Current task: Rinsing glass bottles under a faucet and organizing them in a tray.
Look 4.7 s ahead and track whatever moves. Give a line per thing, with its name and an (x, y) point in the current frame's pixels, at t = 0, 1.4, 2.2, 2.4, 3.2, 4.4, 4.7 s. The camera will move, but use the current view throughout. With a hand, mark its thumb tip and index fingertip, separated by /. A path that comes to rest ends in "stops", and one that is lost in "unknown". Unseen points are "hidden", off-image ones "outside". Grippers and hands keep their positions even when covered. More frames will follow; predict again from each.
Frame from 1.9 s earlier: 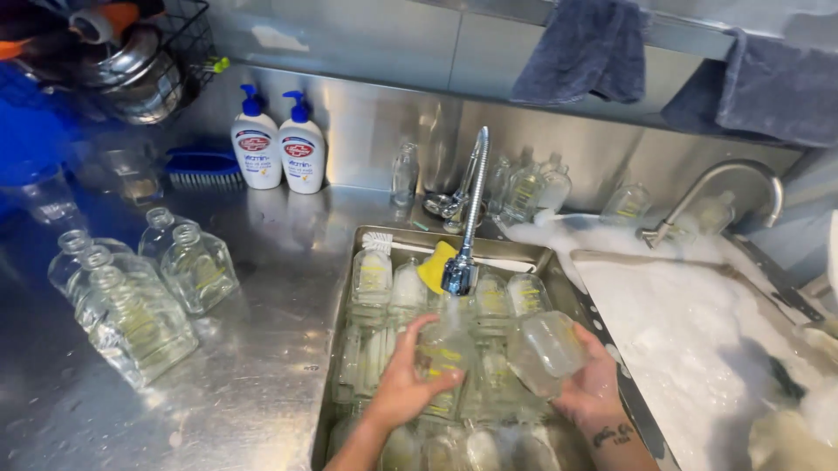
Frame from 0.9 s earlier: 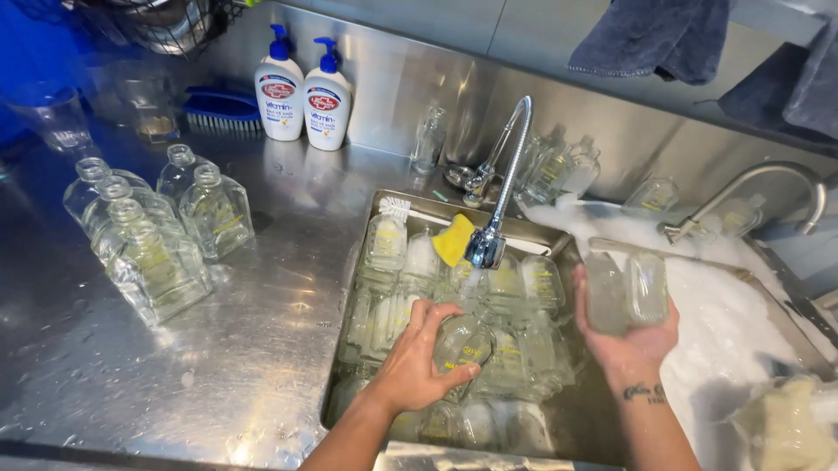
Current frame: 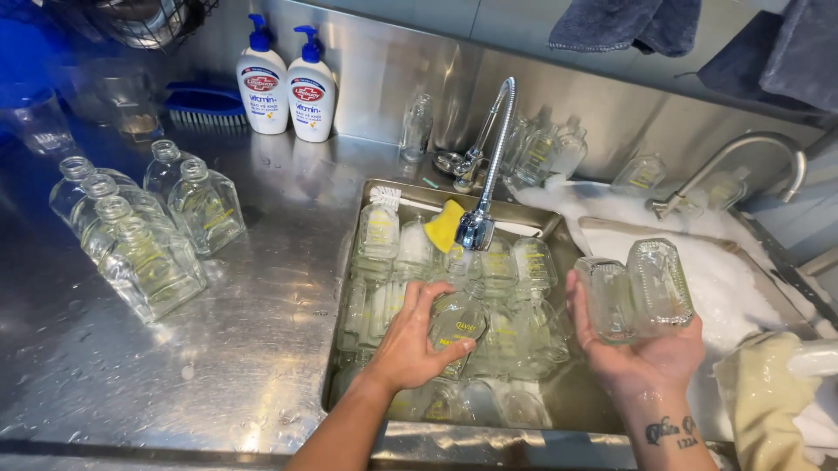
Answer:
clear glass bottle with yellow print: (608, 300) (619, 299) (613, 294) (596, 300) (573, 310) (553, 315) (557, 308)
clear glass bottle with yellow print: (659, 284) (672, 284) (660, 282) (641, 293) (608, 304) (585, 305) (591, 301)
right hand: (684, 302)/(601, 273) (712, 316)/(612, 301) (693, 291)/(628, 278) (672, 299)/(605, 291) (630, 310)/(574, 285) (613, 306)/(587, 296) (613, 306)/(581, 317)

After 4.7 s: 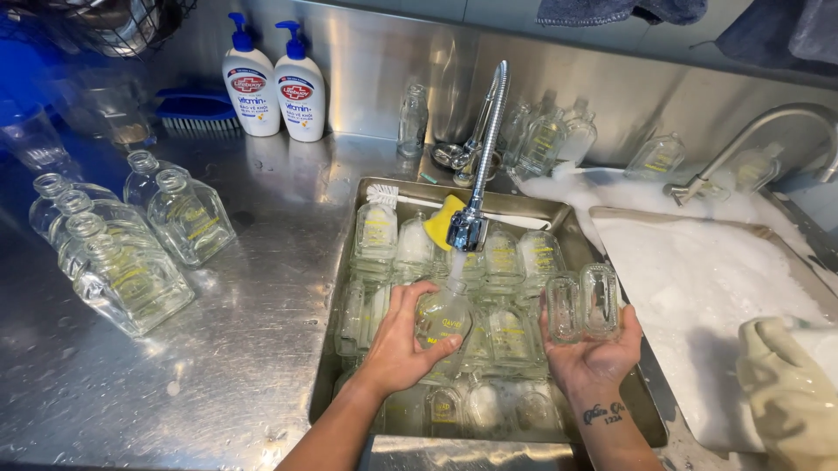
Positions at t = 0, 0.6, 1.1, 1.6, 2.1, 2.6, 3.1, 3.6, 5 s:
clear glass bottle with yellow print: (443, 323) (440, 320) (440, 321) (438, 318) (463, 329) (397, 283) (422, 284) (436, 292) (436, 299)
clear glass bottle with yellow print: (563, 307) (563, 312) (559, 313) (562, 313) (540, 309) (363, 278) (385, 280) (399, 293) (404, 295)
clear glass bottle with yellow print: (600, 300) (598, 303) (596, 305) (599, 305) (575, 303) (442, 345) stops
left hand: (460, 338)/(441, 292) (456, 333)/(437, 290) (455, 333)/(436, 290) (453, 326)/(433, 287) (444, 349)/(487, 329) (367, 297)/(430, 292) (400, 301)/(451, 286) (425, 306)/(458, 278) (427, 308)/(465, 283)
right hand: (623, 305)/(591, 315) (626, 306)/(587, 311) (624, 307)/(590, 323) (631, 311)/(595, 295) (601, 289)/(587, 282) (447, 377)/(451, 306) (432, 368)/(448, 290) (430, 369)/(448, 294) (428, 363)/(450, 293)

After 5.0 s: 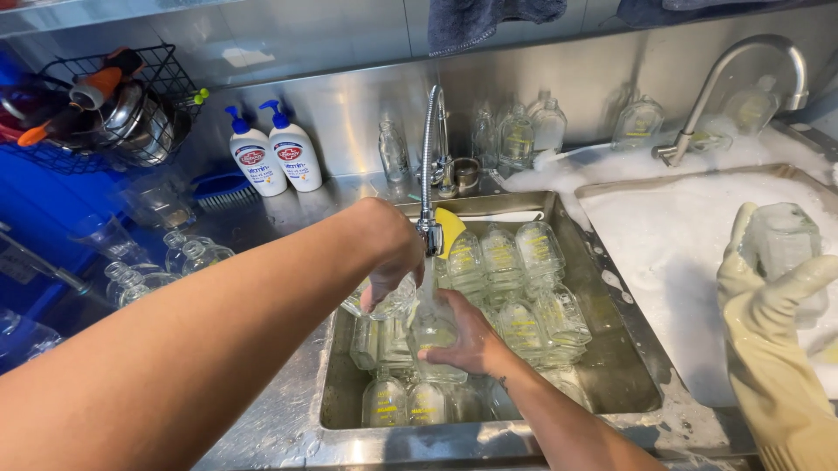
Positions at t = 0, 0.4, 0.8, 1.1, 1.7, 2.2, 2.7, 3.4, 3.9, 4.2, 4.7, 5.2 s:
clear glass bottle with yellow print: (386, 298) (367, 318) (354, 323) (338, 345) (332, 339) (233, 322) (231, 292) (229, 270) stops
clear glass bottle with yellow print: (356, 300) hidden hidden hidden (307, 348) (208, 313) (208, 285) (211, 262) stops
clear glass bottle with yellow print: (435, 338) (433, 342) (434, 340) (436, 335) (439, 337) (434, 333) (437, 332) (434, 329) (431, 331) (430, 326) (426, 340) (469, 321)
left hand: (365, 305)/(413, 281) (369, 323)/(410, 285) (343, 318)/(385, 296) (352, 326)/(369, 283) (346, 364)/(371, 315) (267, 311)/(205, 286) (280, 291)/(204, 279) (286, 309)/(285, 298) (413, 363)/(405, 294) (444, 359)/(434, 310) (438, 370)/(425, 316) (478, 284)/(457, 270)
right hand: (419, 359)/(436, 295) (416, 362)/(429, 298) (416, 363)/(431, 295) (420, 345)/(445, 287) (423, 340)/(452, 288) (418, 337)/(445, 284) (420, 343)/(443, 292) (416, 342)/(450, 284) (413, 337)/(447, 283) (413, 336)/(434, 292) (404, 347)/(418, 305) (496, 260)/(506, 263)

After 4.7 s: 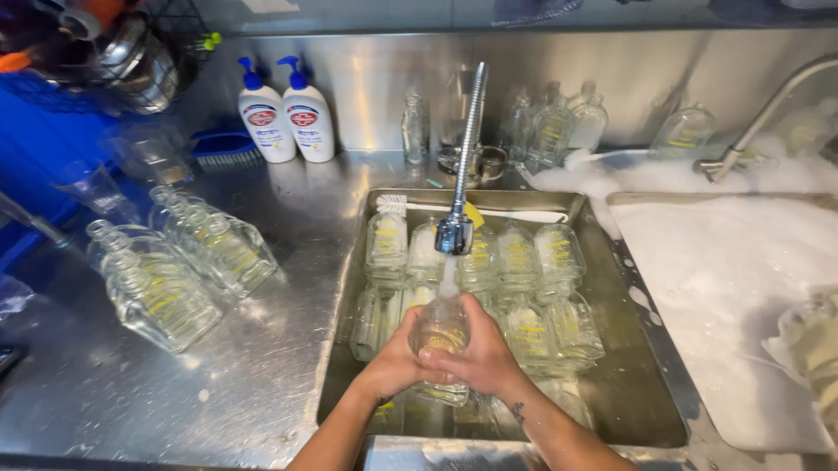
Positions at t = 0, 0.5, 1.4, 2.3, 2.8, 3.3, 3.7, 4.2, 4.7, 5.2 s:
clear glass bottle with yellow print: (443, 345) (488, 327) (451, 325) (397, 268) (408, 271) (401, 274) (406, 273) (405, 274) (414, 276) (412, 274)
clear glass bottle with yellow print: hidden hidden (570, 322) (502, 295) (463, 321) (446, 348) (447, 338) (453, 338) stops
left hand: (455, 380)/(442, 317) (505, 290)/(478, 269) (459, 296)/(427, 277) (365, 324)/(415, 233) (358, 308)/(433, 238) (355, 305)/(428, 241) (357, 299)/(429, 242) (365, 283)/(448, 238) (378, 264)/(452, 247) (382, 259)/(454, 243)
right hand: (420, 352)/(436, 305) (529, 267)/(535, 268) (590, 316)/(588, 350) (515, 314)/(495, 299) (487, 324)/(475, 316) (434, 380)/(445, 307) (437, 375)/(459, 305) (440, 369)/(455, 300) (429, 359)/(453, 295) (434, 353)/(457, 299)

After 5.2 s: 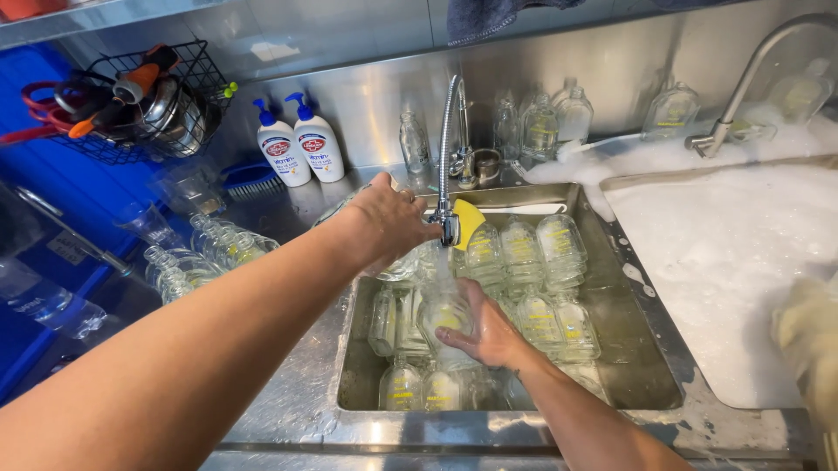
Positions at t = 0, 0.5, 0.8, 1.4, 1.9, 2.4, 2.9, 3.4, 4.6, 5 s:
clear glass bottle with yellow print: (398, 262) (398, 262) (393, 279) (384, 307) (376, 307) (376, 308) (374, 312) (377, 312) (383, 318) (382, 317)
clear glass bottle with yellow print: (339, 213) (343, 208) (352, 220) (334, 237) (325, 234) (323, 236) (321, 237) (322, 237) (329, 243) (327, 243)
left hand: (370, 250)/(433, 233) (371, 245)/(435, 232) (384, 253)/(428, 249) (392, 286)/(404, 274) (388, 276)/(390, 263) (384, 286)/(388, 266) (381, 291)/(385, 267) (381, 290)/(386, 265) (386, 300)/(393, 276) (381, 298)/(391, 275)
right hand: (425, 331)/(448, 285) (438, 330)/(457, 282) (432, 330)/(453, 279) (437, 318)/(463, 279) (440, 313)/(469, 275) (441, 315)/(466, 276) (439, 326)/(465, 284) (443, 322)/(469, 285) stops

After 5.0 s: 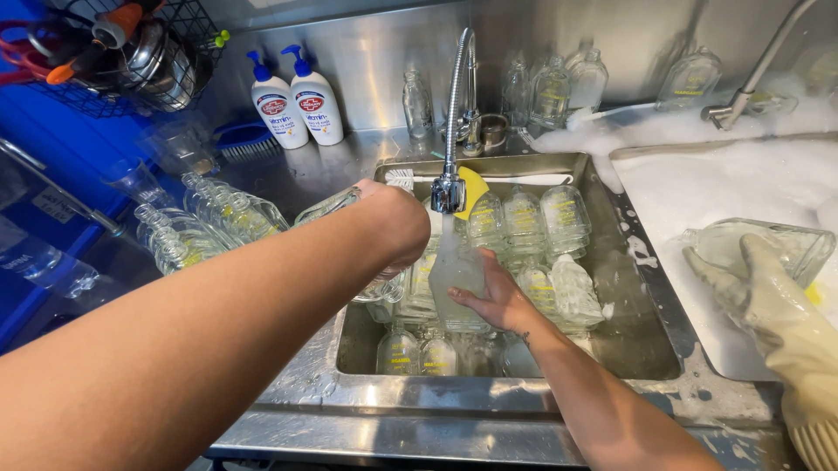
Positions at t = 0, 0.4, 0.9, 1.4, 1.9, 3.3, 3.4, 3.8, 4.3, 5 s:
clear glass bottle with yellow print: (385, 284) (383, 285) (382, 290) (382, 283) (368, 290) (449, 283) stops
clear glass bottle with yellow print: (458, 284) (458, 286) (448, 298) (453, 290) (449, 279) (586, 164) (594, 163) (597, 139) (630, 162) (615, 172)
clear glass bottle with yellow print: (329, 205) (328, 207) (325, 209) (323, 206) (312, 213) (554, 178) (560, 178) (563, 158) (588, 182) (570, 197)
left hand: (384, 264)/(394, 241) (386, 264)/(394, 242) (387, 262)/(393, 244) (384, 262)/(390, 241) (375, 267)/(381, 249) (469, 308)/(444, 243) stops
right hand: (445, 288)/(468, 252) (440, 292)/(470, 252) (434, 306)/(453, 259) (441, 289)/(464, 256) (460, 272)/(470, 250) (594, 151)/(576, 148) (594, 153)/(568, 156) (598, 139)/(567, 134) (628, 173)/(583, 174) (601, 173)/(560, 172)

